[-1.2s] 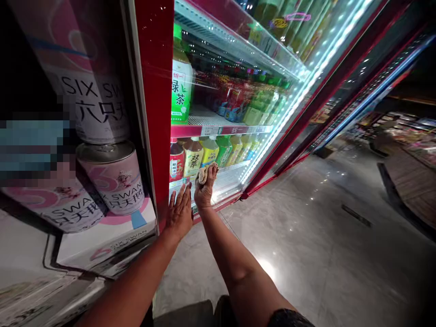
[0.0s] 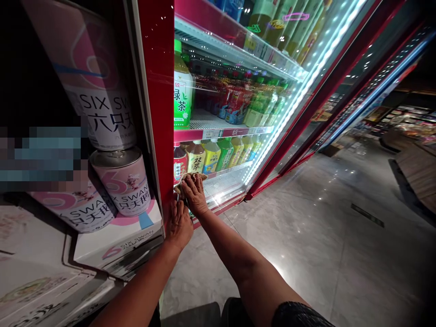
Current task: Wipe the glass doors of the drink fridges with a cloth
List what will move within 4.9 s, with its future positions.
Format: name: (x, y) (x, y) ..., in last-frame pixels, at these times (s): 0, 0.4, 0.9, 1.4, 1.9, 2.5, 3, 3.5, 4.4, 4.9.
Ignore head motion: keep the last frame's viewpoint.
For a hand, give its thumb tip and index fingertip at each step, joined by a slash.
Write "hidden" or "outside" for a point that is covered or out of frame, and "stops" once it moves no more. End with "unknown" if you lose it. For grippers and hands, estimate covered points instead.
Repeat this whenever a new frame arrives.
beige cleaning cloth: (187, 183) (186, 184) (183, 178) (189, 175) (192, 171) (199, 175) (213, 165) (219, 168) (234, 161) (239, 159)
left hand: (186, 216)/(184, 202) (185, 216)/(184, 200) (187, 215)/(183, 196) (186, 212)/(182, 192) (187, 208)/(184, 188) (189, 206)/(187, 186) (191, 204)/(187, 185) stops
right hand: (181, 191)/(179, 181) (182, 190)/(175, 182) (184, 187)/(173, 181) (186, 184)/(176, 177) (189, 182)/(183, 172) (195, 181)/(196, 169) (204, 173)/(210, 163) (213, 168)/(222, 158) (233, 160)/(242, 152) unknown

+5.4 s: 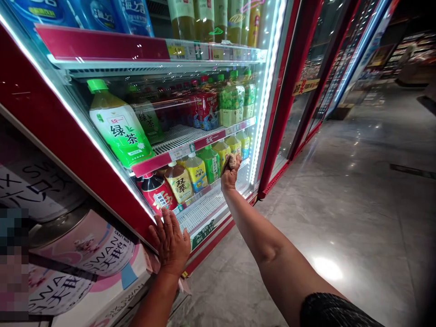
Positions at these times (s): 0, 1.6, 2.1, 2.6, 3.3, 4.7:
beige cleaning cloth: (230, 163) (253, 151) (258, 145) (257, 141) (255, 136) (242, 143)
right hand: (228, 164)/(238, 155) (249, 151)/(253, 144) (255, 147)/(261, 139) unknown

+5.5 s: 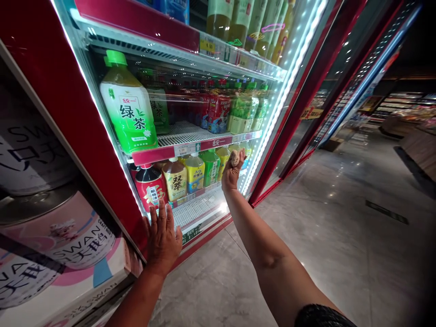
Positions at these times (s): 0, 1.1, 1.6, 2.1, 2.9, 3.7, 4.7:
beige cleaning cloth: hidden (212, 171) (201, 176) (194, 180) (173, 187) (154, 174) (148, 170)
left hand: (177, 223)/(169, 205) (180, 222)/(165, 204) (176, 219)/(160, 201) (175, 220)/(159, 201) (171, 220)/(154, 202) (159, 220)/(131, 204) (164, 225)/(133, 202)

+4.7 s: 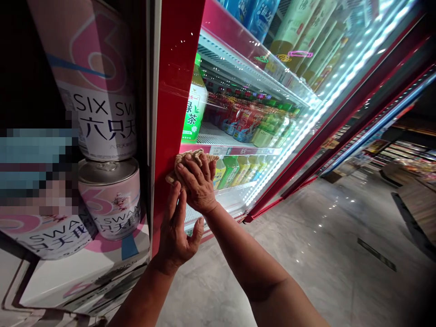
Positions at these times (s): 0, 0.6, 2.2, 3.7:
beige cleaning cloth: (191, 163) (218, 169) (233, 171) (257, 165)
left hand: (201, 218)/(185, 190) (197, 215)/(181, 188) (204, 214)/(194, 190) (211, 214)/(206, 191)
right hand: (180, 183)/(174, 168) (209, 175)/(217, 160) (227, 172)/(237, 160) (251, 167)/(263, 157)

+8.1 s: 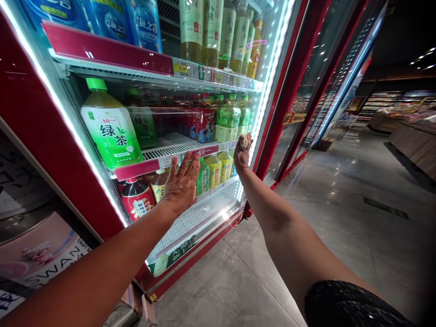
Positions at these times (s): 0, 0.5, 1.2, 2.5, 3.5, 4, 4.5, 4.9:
beige cleaning cloth: (243, 143) (231, 142) (214, 147) (181, 159) (161, 156) (136, 166) (122, 163) (112, 158)
left hand: (193, 186)/(200, 163) (190, 189)/(196, 165) (183, 191)/(189, 167) (156, 202)/(163, 175) (148, 214)/(150, 188) (146, 218)/(144, 196) (140, 222)/(139, 197) (135, 222)/(136, 196)
right hand: (239, 141)/(245, 132) (227, 145)/(235, 133) (209, 150)/(219, 135) (177, 165)/(182, 146) (161, 171)/(149, 152) (136, 181)/(119, 164) (121, 179)/(94, 168) (113, 175)/(83, 163)

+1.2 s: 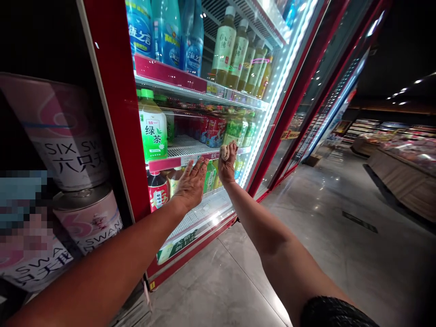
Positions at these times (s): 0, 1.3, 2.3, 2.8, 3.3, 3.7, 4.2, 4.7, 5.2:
beige cleaning cloth: (227, 152) (203, 159) (189, 155) (171, 161) (163, 158) (157, 153) (167, 131) (177, 140) (185, 143)
left hand: (201, 185)/(208, 166) (182, 191)/(188, 170) (174, 201)/(177, 180) (172, 204)/(170, 186) (168, 207)/(168, 186) (167, 206)/(167, 185) (164, 199)/(164, 174) (164, 197)/(166, 173) (165, 196)/(167, 173)
right hand: (223, 153)/(232, 143) (199, 163)/(206, 148) (186, 167)/(182, 150) (168, 173)/(159, 157) (159, 170)/(143, 159) (155, 166)/(137, 154) (163, 148)/(149, 130) (172, 154)/(162, 136) (182, 152)/(181, 133)

